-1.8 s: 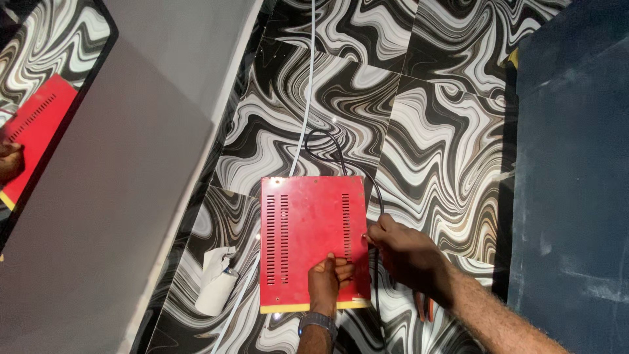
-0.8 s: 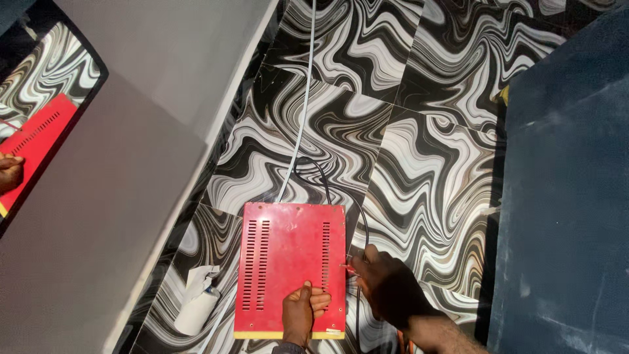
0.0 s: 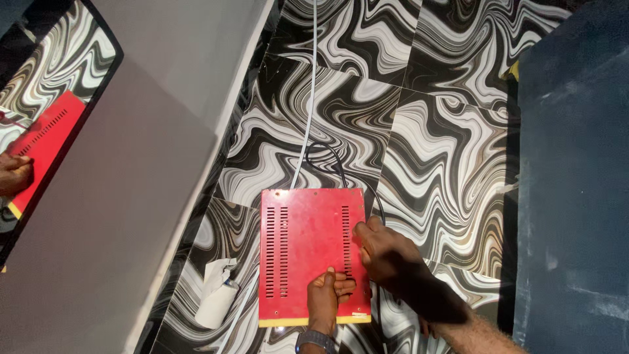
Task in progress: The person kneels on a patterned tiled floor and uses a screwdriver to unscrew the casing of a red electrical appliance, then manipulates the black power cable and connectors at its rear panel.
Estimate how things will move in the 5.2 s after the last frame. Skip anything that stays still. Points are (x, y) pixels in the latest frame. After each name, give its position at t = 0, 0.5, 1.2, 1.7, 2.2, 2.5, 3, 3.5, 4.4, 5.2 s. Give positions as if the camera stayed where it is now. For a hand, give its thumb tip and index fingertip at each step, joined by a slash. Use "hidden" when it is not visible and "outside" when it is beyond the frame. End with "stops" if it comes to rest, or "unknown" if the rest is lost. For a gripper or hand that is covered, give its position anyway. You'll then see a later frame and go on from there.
red vented metal appliance: (314, 256) (314, 256) (314, 256) (314, 255) (315, 254) (310, 255) (309, 259) (311, 271) (323, 310) (321, 315)
red-handled screwdriver: (360, 242) (363, 249) (371, 241) (374, 242) (372, 246) (371, 255) (369, 256) (368, 272) (385, 326) (387, 336)
left hand: (330, 267)/(344, 277) (330, 269)/(344, 278) (356, 249)/(356, 250) (330, 200)/(320, 190) (325, 198)/(317, 196) (317, 200)/(310, 200) (308, 210)/(304, 206) (311, 221)/(307, 216) (358, 264)/(366, 265) (344, 277)/(356, 285)
right hand: (363, 250)/(361, 238) (360, 252)/(364, 244) (362, 244)/(375, 235) (366, 245)/(376, 240) (365, 245)/(374, 237) (366, 248)/(375, 242) (363, 245)/(375, 239) (366, 273)/(372, 265) (386, 327)/(387, 319) (386, 335)/(391, 318)

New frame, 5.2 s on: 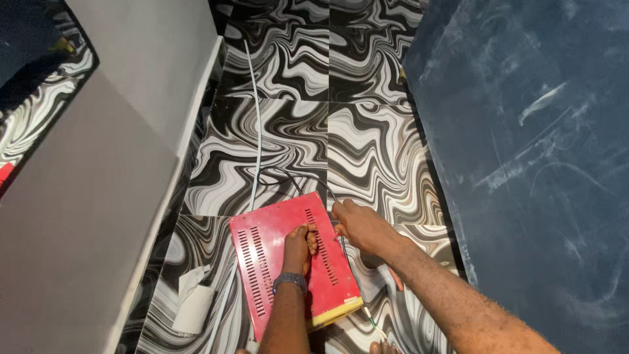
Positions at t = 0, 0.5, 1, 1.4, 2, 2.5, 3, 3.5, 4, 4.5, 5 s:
red-handled screwdriver: (338, 230) (336, 237) (348, 225) (336, 219) (343, 230) (345, 227) (345, 220) (343, 214) (334, 201) (333, 191) (333, 189)
left hand: (305, 222)/(315, 227) (302, 222)/(314, 229) (305, 217)/(316, 227) (317, 220)/(326, 228) (323, 223)/(331, 230) (331, 232)/(331, 234) (330, 232)/(326, 232) (316, 223)/(311, 227) (307, 227)/(303, 229) (309, 228)/(299, 231) (305, 218)/(308, 217)
right hand: (337, 229)/(337, 215) (334, 241)/(332, 222) (348, 224)/(349, 213) (337, 217)/(348, 209) (344, 226)/(358, 220) (345, 227)/(351, 209) (348, 217)/(349, 207) (348, 212)/(350, 202) (337, 198)/(338, 188) (336, 186)/(338, 178) (338, 183)/(340, 176)

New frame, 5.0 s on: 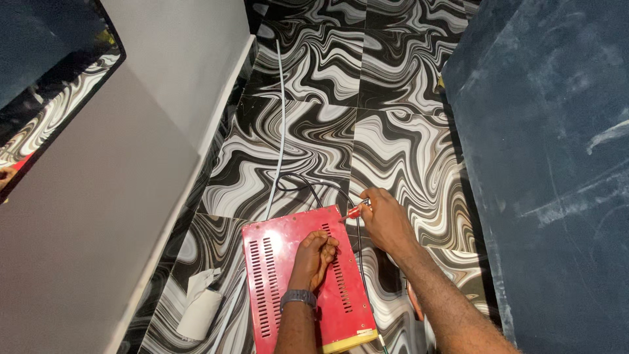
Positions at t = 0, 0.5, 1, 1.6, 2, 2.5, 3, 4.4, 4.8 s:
red-handled screwdriver: (356, 210) (349, 214) (344, 211) (348, 211) (346, 208) (353, 211) (356, 209) (340, 205) (340, 203)
left hand: (323, 236)/(326, 234) (326, 233)/(334, 227) (324, 227)/(335, 227) (351, 241)/(362, 243) (410, 264)/(385, 242) (398, 270)/(388, 268) (425, 261)/(420, 237) (293, 204)/(308, 198) (285, 201)/(310, 197)
right hand: (363, 205)/(365, 197) (352, 205)/(364, 202) (342, 213)/(349, 204) (347, 212)/(355, 197) (347, 204)/(350, 194) (353, 214)/(357, 204) (353, 210)/(358, 193) (336, 200)/(350, 194) (338, 202)/(353, 194)

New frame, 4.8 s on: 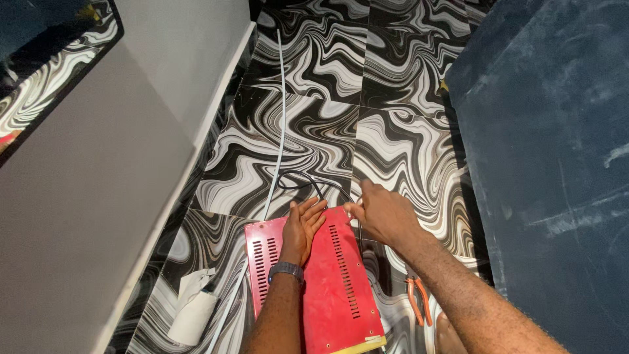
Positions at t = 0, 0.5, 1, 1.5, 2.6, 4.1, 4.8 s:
red-handled screwdriver: (353, 208) (351, 211) (357, 213) (355, 216) (357, 214) (352, 212) (373, 204)
left hand: (290, 202)/(316, 199) (288, 202)/(318, 199) (297, 201)/(319, 202) (309, 204)/(321, 201) (303, 202)/(319, 202) (314, 207)/(323, 203) (348, 222)/(344, 221)
right hand: (352, 208)/(367, 200) (351, 203)/(369, 200) (360, 203)/(371, 197) (354, 206)/(362, 191) (359, 215)/(358, 199) (373, 221)/(359, 216) (384, 203)/(377, 195)

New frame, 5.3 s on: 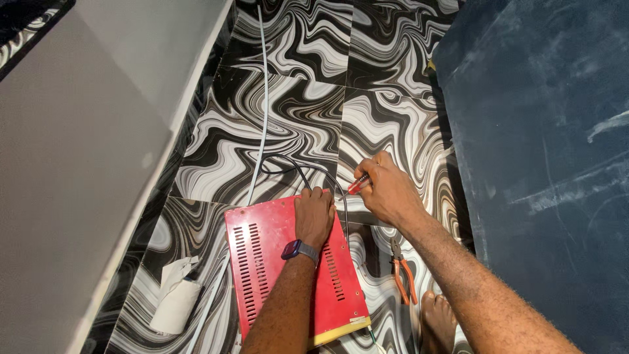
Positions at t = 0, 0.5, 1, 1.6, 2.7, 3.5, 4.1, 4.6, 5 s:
red-handled screwdriver: (358, 184) (354, 180) (351, 179) (336, 178) (324, 185) (328, 180) stops
left hand: (335, 207)/(329, 202) (332, 199)/(324, 196) (310, 184)/(307, 188) (290, 189)/(297, 182) (292, 187)/(300, 184) (292, 187)/(300, 185) (293, 186)/(300, 184) (293, 189)/(301, 186) (289, 195)/(299, 190)
right hand: (365, 185)/(360, 177) (362, 180)/(358, 171) (358, 176)/(354, 169) (340, 176)/(339, 165) (316, 176)/(334, 169) (324, 168)/(336, 157) (323, 172)/(343, 167) (322, 169)/(336, 161) (326, 167)/(345, 158)

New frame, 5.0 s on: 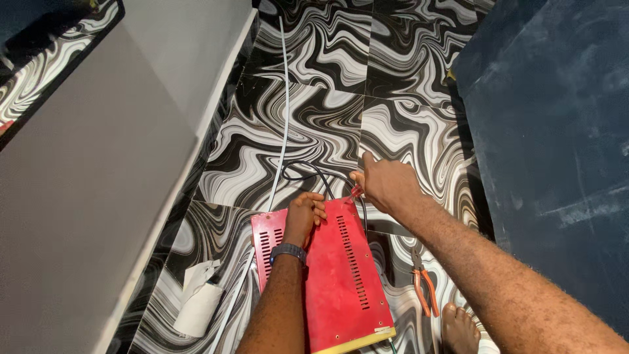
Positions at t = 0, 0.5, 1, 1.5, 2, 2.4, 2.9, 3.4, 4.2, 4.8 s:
left hand: (311, 202)/(321, 198) (321, 204)/(330, 203) (327, 202)/(331, 203) (328, 202)/(330, 203) (328, 201)/(330, 202) (328, 202)/(331, 203) (329, 203)/(330, 203) (329, 202)/(330, 201) (340, 205)/(335, 199) (341, 201)/(340, 199)
right hand: (354, 176)/(372, 168) (363, 180)/(375, 171) (355, 186)/(364, 170) (354, 188)/(356, 175) (350, 193)/(347, 168) (352, 191)/(358, 172) (362, 192)/(353, 169) (348, 183)/(347, 164) (356, 180)/(362, 167) (360, 200)/(347, 192)

